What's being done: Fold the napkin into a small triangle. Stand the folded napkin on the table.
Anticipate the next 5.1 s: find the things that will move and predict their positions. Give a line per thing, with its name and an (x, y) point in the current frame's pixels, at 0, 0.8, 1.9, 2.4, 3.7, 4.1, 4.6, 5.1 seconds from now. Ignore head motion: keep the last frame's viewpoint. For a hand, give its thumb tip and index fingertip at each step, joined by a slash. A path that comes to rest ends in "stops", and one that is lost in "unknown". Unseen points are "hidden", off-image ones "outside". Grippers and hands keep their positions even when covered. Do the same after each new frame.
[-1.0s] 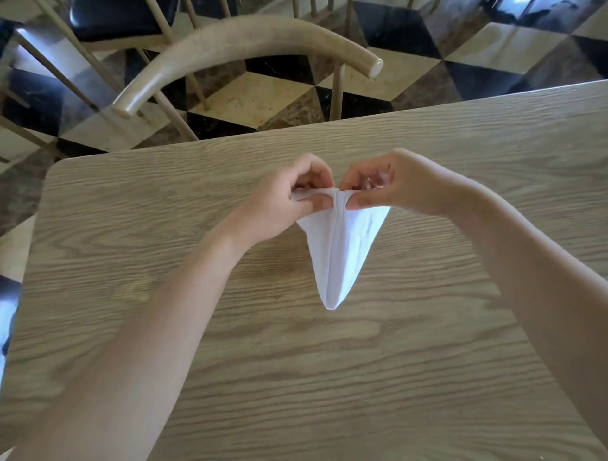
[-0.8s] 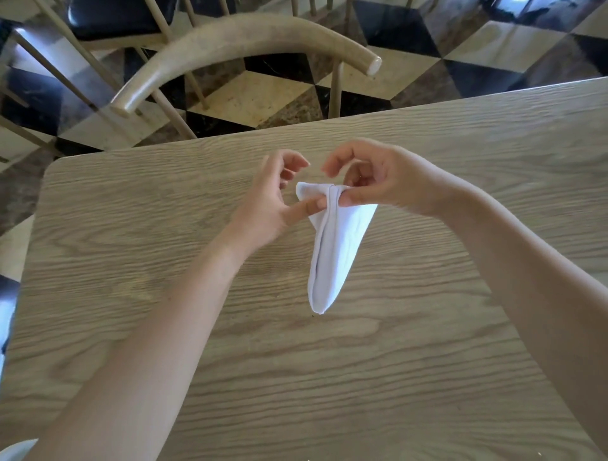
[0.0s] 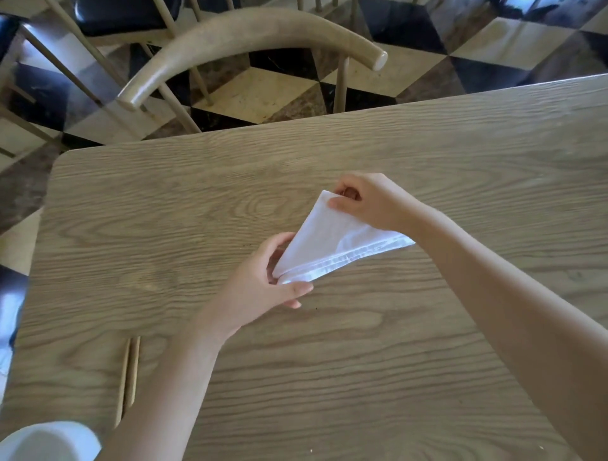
white cloth napkin: (334, 240) (341, 240) (331, 241) (346, 240) (359, 226) (338, 226) (232, 339) (187, 410)
left hand: (315, 286)/(303, 235) (275, 268)/(286, 242) (316, 242)/(301, 216) (324, 235)/(315, 201) (321, 243)/(310, 262) (287, 264)/(297, 273) (191, 434)/(186, 432) outside
right hand: (330, 201)/(337, 202) (401, 248)/(403, 249) (347, 237)/(345, 205) (385, 245)/(382, 220) (411, 236)/(433, 256) (389, 220)/(381, 219) (252, 272)/(238, 276) (194, 342)/(177, 341)

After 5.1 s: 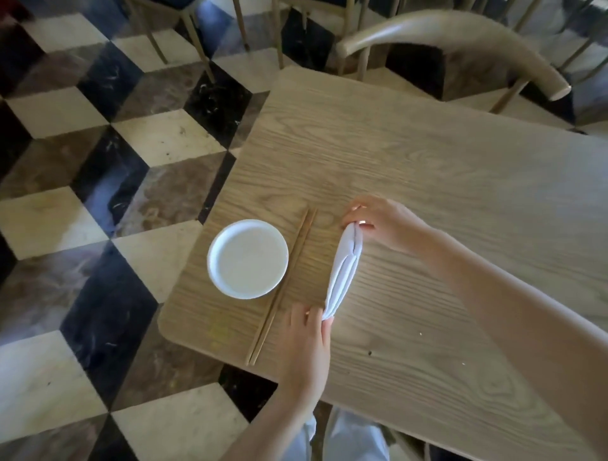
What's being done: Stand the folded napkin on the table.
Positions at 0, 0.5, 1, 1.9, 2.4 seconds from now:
white cloth napkin: (344, 266) (345, 266) (352, 271) (352, 276) (353, 280)
left hand: (327, 314)/(320, 321) (325, 318)/(319, 321) (323, 326)/(320, 321) (328, 332)/(324, 328) (327, 332)/(320, 331)
right hand: (358, 227)/(343, 222) (381, 231)/(372, 230) (402, 243)/(396, 244) (352, 214)/(350, 219) (417, 231)/(397, 226)

